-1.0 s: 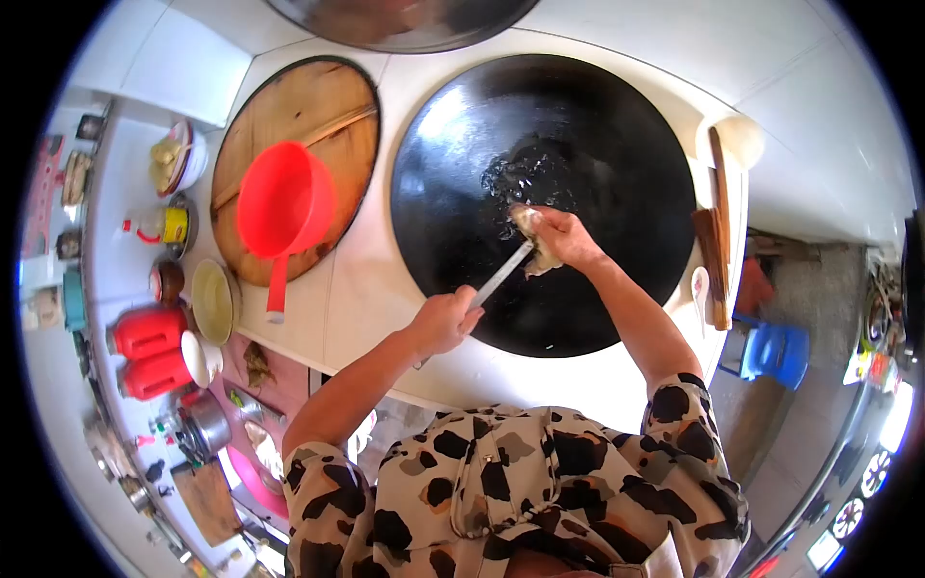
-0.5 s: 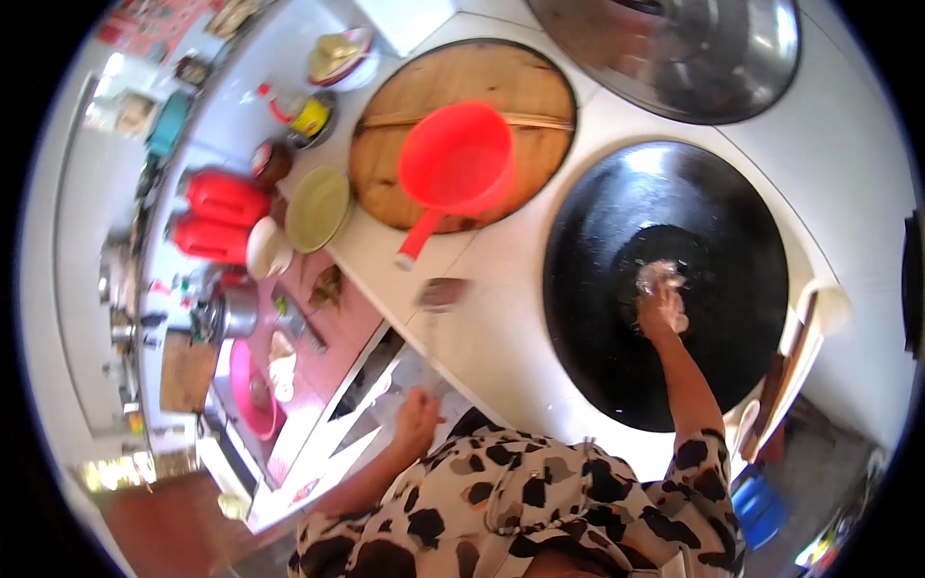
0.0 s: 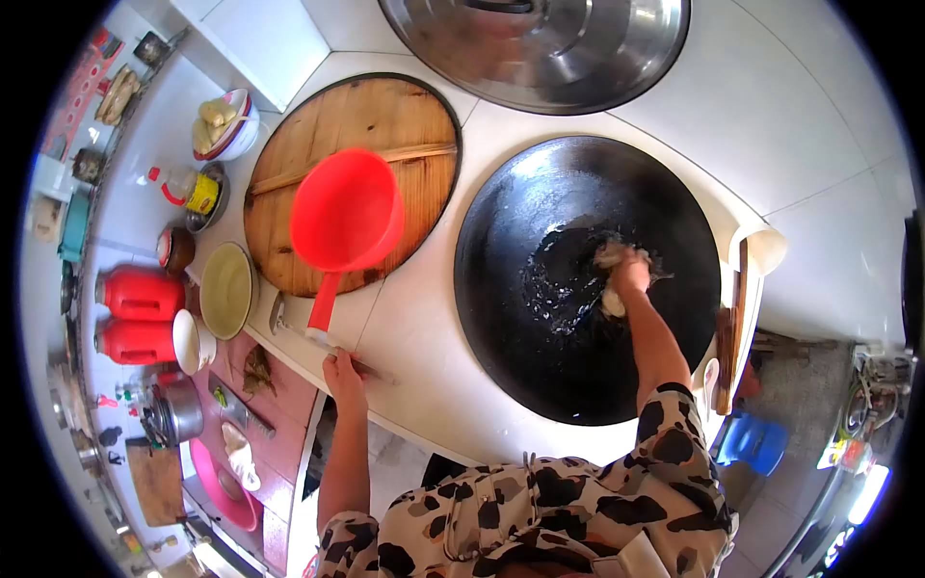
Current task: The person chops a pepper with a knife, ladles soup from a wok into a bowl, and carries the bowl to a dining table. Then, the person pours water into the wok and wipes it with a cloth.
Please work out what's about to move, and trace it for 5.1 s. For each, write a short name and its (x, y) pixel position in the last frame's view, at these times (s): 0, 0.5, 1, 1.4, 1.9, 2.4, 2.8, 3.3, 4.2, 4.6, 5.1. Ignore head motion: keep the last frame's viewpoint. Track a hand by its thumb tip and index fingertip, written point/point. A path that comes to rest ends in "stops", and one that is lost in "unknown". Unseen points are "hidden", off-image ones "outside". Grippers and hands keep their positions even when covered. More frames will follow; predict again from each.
small beige dishcloth: (616, 277) (626, 208) (489, 227) (567, 307) (597, 171) (682, 276) (631, 333) stops
bamboo wok brush: (724, 351) (724, 351) (724, 351) (724, 351) (724, 351) (724, 351) (728, 347) (724, 322) (134, 468) (153, 433) (149, 431)
left hand: (340, 349)/(345, 353) (341, 368)/(320, 354) (343, 367)/(321, 353) (343, 365)/(321, 351) (341, 363)/(320, 350) (342, 365)/(322, 351) (342, 369)/(324, 352) (343, 374)/(320, 360) (150, 486)/(135, 475) (150, 429)/(150, 428) (138, 436)/(133, 428)
right hand: (620, 260)/(625, 254) (625, 180)/(649, 174) (491, 263)/(462, 240) (578, 327)/(560, 313) (604, 198)/(595, 175) (669, 299)/(677, 276) (730, 365)/(740, 352) (707, 362)/(721, 346) (243, 441)/(236, 426) (256, 430)/(254, 417) (252, 436)/(249, 424)

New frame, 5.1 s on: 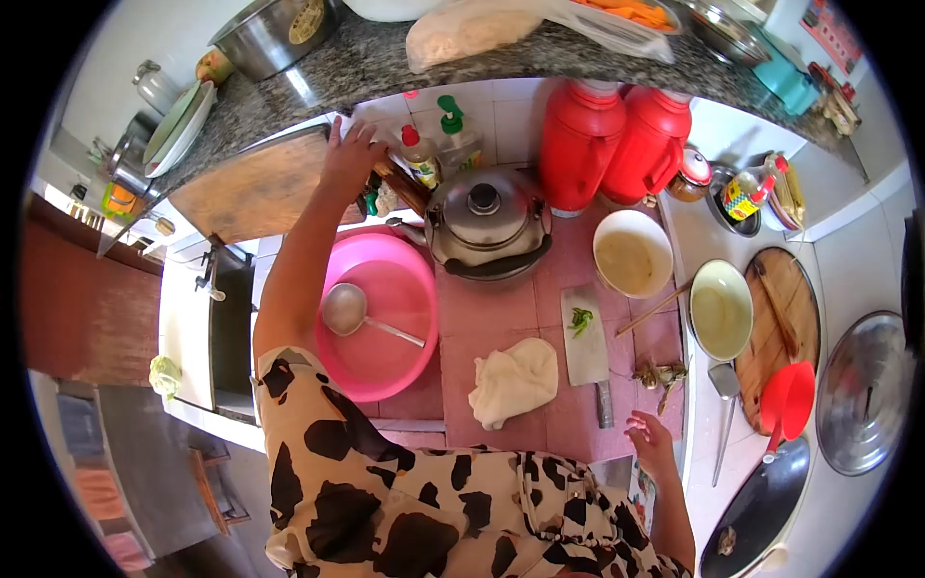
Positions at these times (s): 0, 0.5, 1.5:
small beige dishcloth: (726, 540) (726, 540) (764, 506)
left hand: (371, 159)/(381, 144) (642, 423)/(656, 423) (712, 483)/(725, 466)
right hand: (631, 432)/(632, 415) (682, 505)/(690, 493) (765, 513)/(766, 508)

